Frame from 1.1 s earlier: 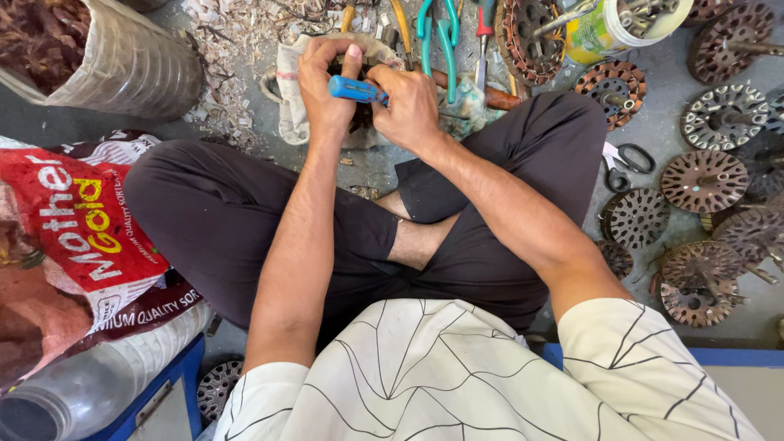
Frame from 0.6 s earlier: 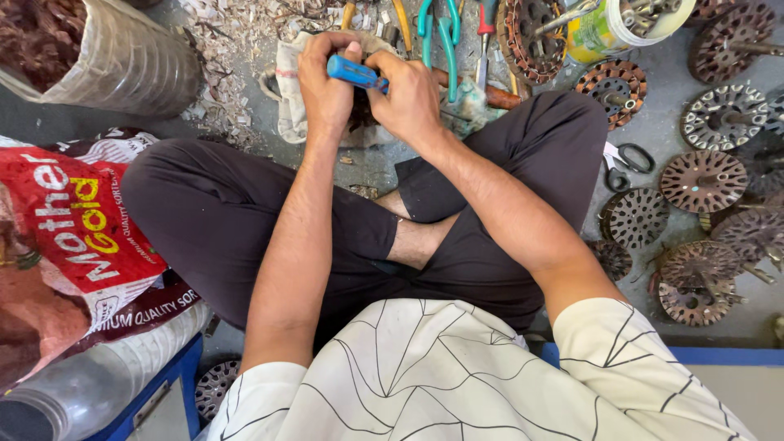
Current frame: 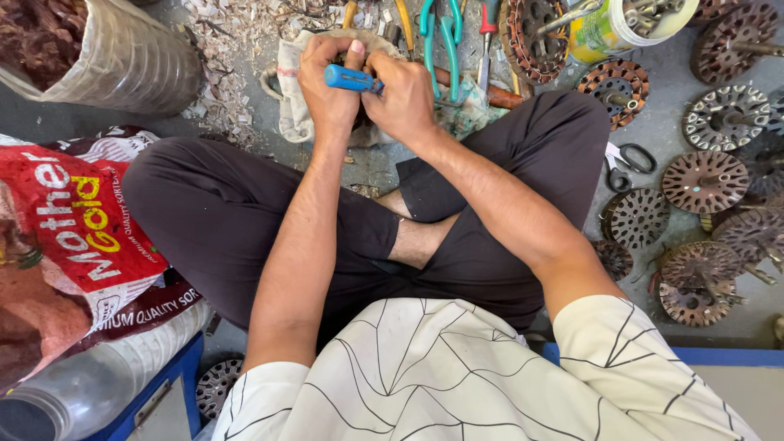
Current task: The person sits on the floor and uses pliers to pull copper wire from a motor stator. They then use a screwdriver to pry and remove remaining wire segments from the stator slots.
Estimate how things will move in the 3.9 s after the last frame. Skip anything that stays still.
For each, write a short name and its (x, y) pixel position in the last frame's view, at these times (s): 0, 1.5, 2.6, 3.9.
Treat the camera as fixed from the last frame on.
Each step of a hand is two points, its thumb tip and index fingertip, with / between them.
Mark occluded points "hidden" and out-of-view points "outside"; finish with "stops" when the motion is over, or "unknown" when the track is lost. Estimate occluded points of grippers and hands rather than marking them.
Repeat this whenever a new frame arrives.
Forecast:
blue-handled screwdriver: (366, 83) (356, 106) (367, 76) (372, 86)
left hand: (360, 42)/(354, 47) (346, 29)/(340, 33) (337, 44)/(348, 34) (353, 50)/(349, 41)
right hand: (365, 80)/(374, 77) (373, 104)/(371, 96) (360, 81)/(371, 77) (374, 91)/(381, 88)

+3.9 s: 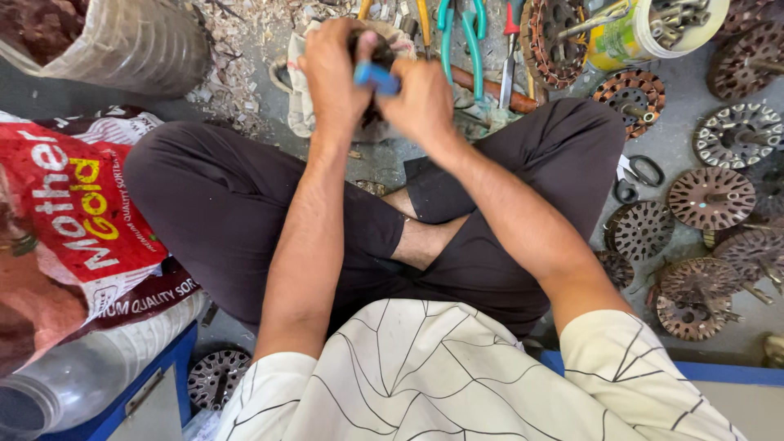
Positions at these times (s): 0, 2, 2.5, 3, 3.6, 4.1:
blue-handled screwdriver: (383, 81) (425, 31) (481, 41) (481, 41) (481, 41) hidden
round slotted motor stator: (360, 59) (347, 55) (347, 45) (335, 52) (356, 50) (344, 48)
bunch of copper wire scraps: (371, 114) (371, 114) (371, 114) (371, 114) (384, 88) (400, 56)
left hand: (367, 43)/(363, 33) (325, 10)/(323, 12) (336, 38)/(328, 13) (351, 80)/(349, 58) (347, 77)/(354, 39) (375, 106)/(378, 90)
right hand: (385, 86)/(392, 84) (416, 45)/(429, 21) (365, 127)/(367, 62) (379, 121)/(359, 74) (389, 87)/(387, 56) (420, 51)/(436, 12)

